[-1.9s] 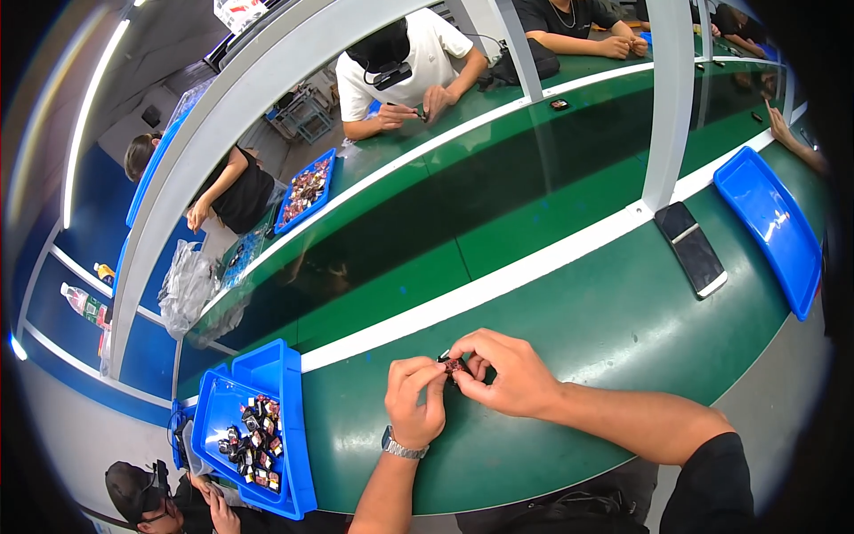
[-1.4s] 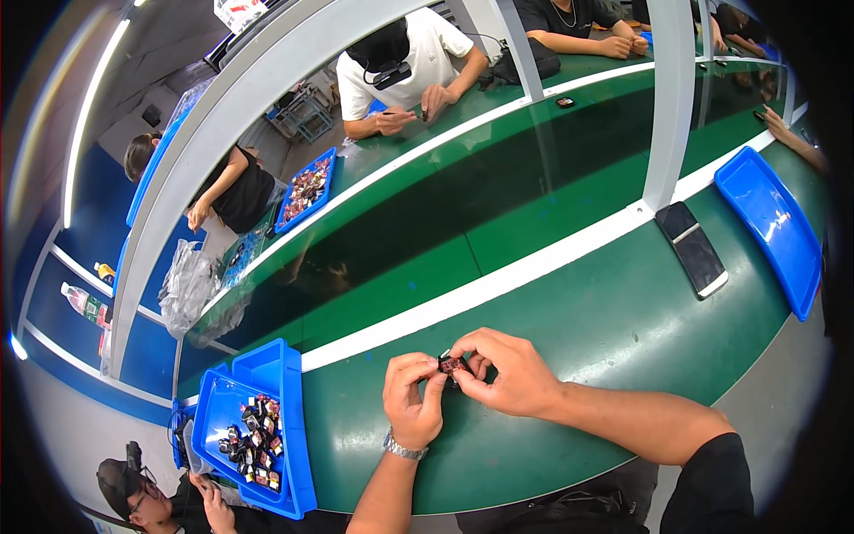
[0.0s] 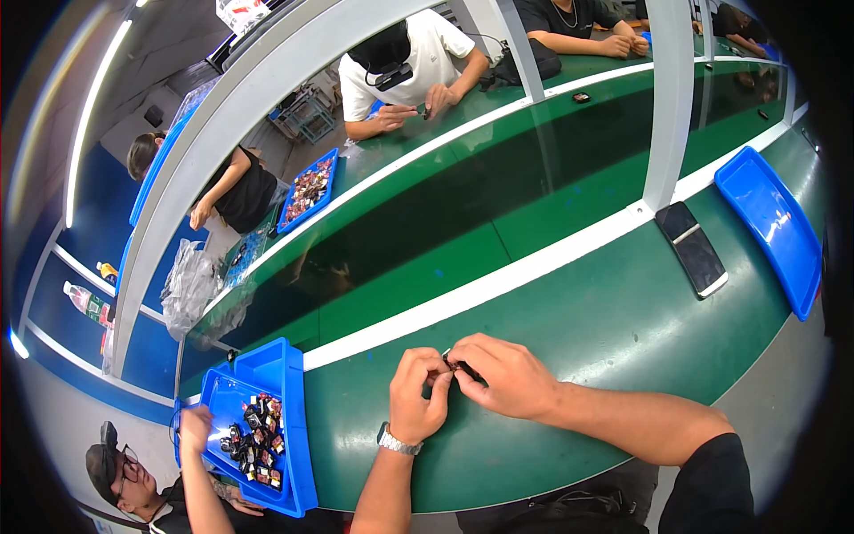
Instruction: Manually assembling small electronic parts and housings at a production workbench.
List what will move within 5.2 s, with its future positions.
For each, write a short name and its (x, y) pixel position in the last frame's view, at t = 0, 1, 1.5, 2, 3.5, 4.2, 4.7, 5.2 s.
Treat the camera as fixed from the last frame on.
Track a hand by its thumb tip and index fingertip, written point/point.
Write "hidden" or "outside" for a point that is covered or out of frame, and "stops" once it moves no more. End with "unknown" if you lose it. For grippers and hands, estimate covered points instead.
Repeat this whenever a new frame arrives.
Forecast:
black smartwatch housing with red circuit board: (455, 364) (457, 364) (458, 363) (457, 363) (460, 361) (464, 360) (469, 368) (473, 369)
left hand: (446, 372)/(444, 367) (450, 372)/(446, 367) (451, 372)/(447, 364) (450, 372)/(447, 367) (447, 370)/(440, 355) (464, 371)/(453, 341) (474, 378)/(465, 348) (477, 381)/(469, 350)
right hand: (460, 371)/(457, 358) (462, 371)/(459, 358) (465, 370)/(461, 355) (463, 370)/(460, 356) (465, 360)/(466, 346) (475, 351)/(467, 336) (476, 366)/(467, 358) (479, 369)/(467, 358)

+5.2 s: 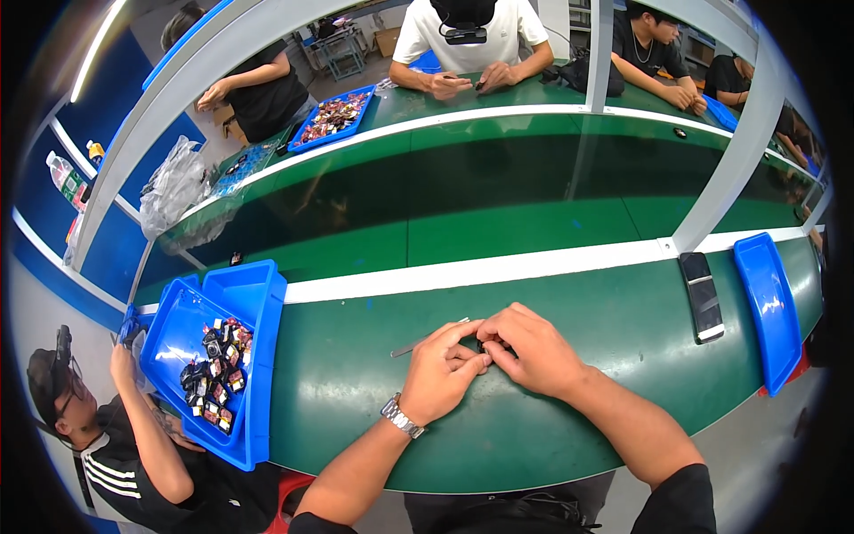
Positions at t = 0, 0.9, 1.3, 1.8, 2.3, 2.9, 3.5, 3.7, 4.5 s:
black smartwatch housing with red circuit board: (483, 346) (483, 349) (485, 350) (479, 332) (484, 330) (484, 333) (483, 334) (485, 331) (488, 324)
left hand: (482, 359)/(480, 325) (482, 357)/(481, 325) (485, 359)/(483, 330) (470, 346)/(463, 309) (466, 338)/(460, 321) (455, 334)/(467, 337) (464, 334)/(468, 334) (466, 332)/(470, 331) (468, 334)/(465, 327)
right hand: (491, 347)/(485, 332) (492, 344)/(486, 328) (491, 347)/(486, 331) (487, 342)/(488, 308) (489, 340)/(492, 324) (490, 338)/(488, 324) (488, 341)/(484, 326) (488, 338)/(488, 324) (489, 324)/(490, 312)

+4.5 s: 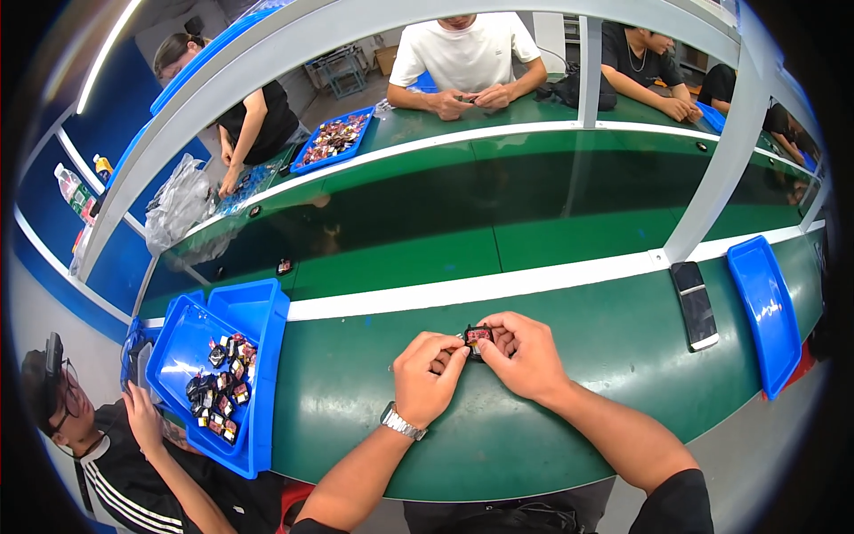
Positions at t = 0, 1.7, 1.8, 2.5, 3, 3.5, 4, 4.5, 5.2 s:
right hand: (480, 341)/(481, 329) (469, 357)/(470, 335) (468, 358)/(469, 336) (472, 352)/(473, 343) (474, 352)/(475, 345) (474, 357)/(478, 347) (474, 359)/(479, 350) (476, 363)/(484, 353) (473, 360)/(486, 354)

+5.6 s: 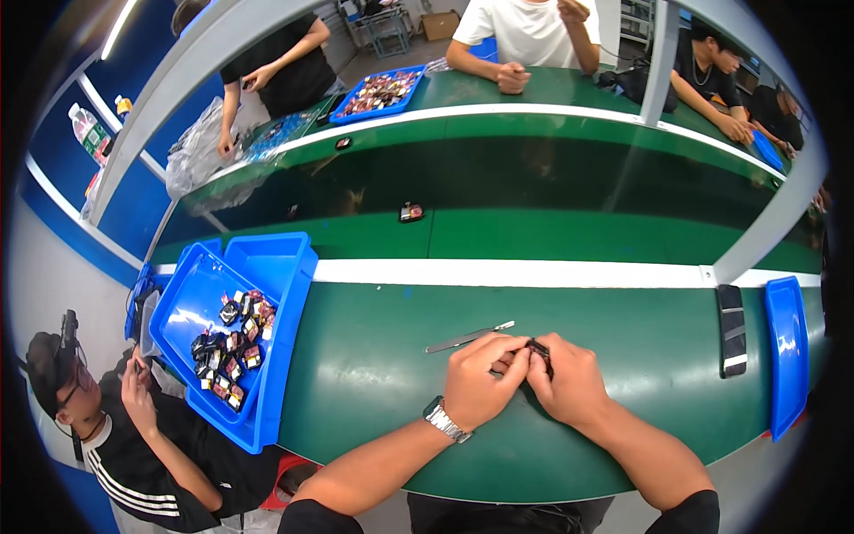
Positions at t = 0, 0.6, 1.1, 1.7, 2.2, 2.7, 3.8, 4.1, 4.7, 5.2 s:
black smartwatch housing with red circuit board: (539, 354) (546, 362) (545, 365) (539, 356) (546, 369) (546, 373) (542, 345) stops
black smartwatch housing with red circuit board: (411, 212) (411, 212) (411, 212) (411, 212) (488, 212) (508, 227) (442, 262) (347, 330) (355, 352) hidden
black smartwatch housing with red circuit board: (294, 211) (294, 211) (294, 211) (294, 211) (294, 211) (294, 211) (294, 211) (294, 211) (358, 202) (454, 240)
left hand: (521, 350)/(523, 337) (526, 360)/(527, 344) (523, 361)/(524, 346) (436, 227)/(428, 194) (490, 257)/(487, 209) (500, 276)/(502, 228) (445, 274)/(437, 244) (357, 335)/(343, 314) (365, 209)/(343, 197) (445, 262)/(436, 208)
right hand: (529, 359)/(537, 350) (537, 368)/(541, 357) (534, 370)/(537, 357) (533, 358)/(534, 350) (537, 370)/(537, 359) (538, 373)/(535, 361) (537, 346)/(538, 343) stops

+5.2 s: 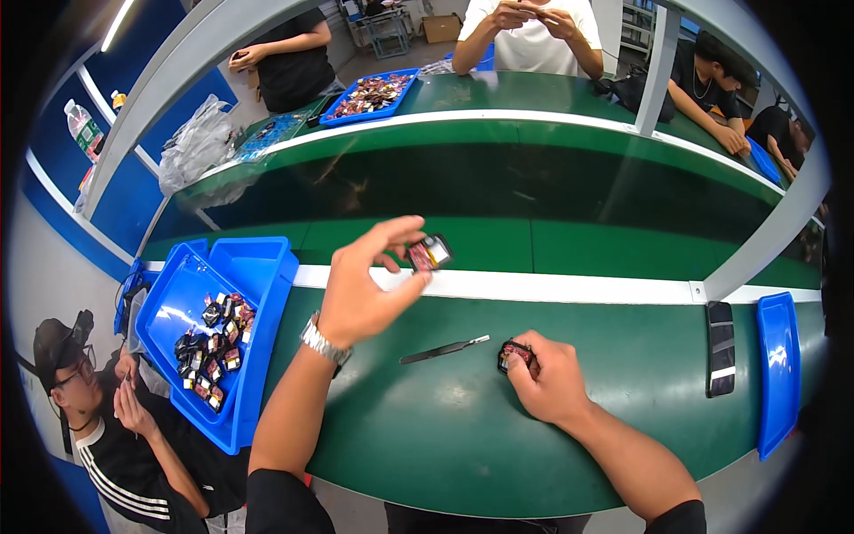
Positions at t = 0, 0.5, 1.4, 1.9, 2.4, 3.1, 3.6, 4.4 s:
black smartwatch housing with red circuit board: (428, 254) (462, 289) (444, 322) (438, 317) (436, 330) (444, 331) (442, 331) (433, 310)
left hand: (421, 273)/(414, 217) (445, 318)/(440, 242) (401, 333)/(449, 245) (384, 307)/(443, 230) (387, 308)/(457, 249) (401, 315)/(465, 258) (400, 314)/(463, 262) (391, 292)/(447, 245)

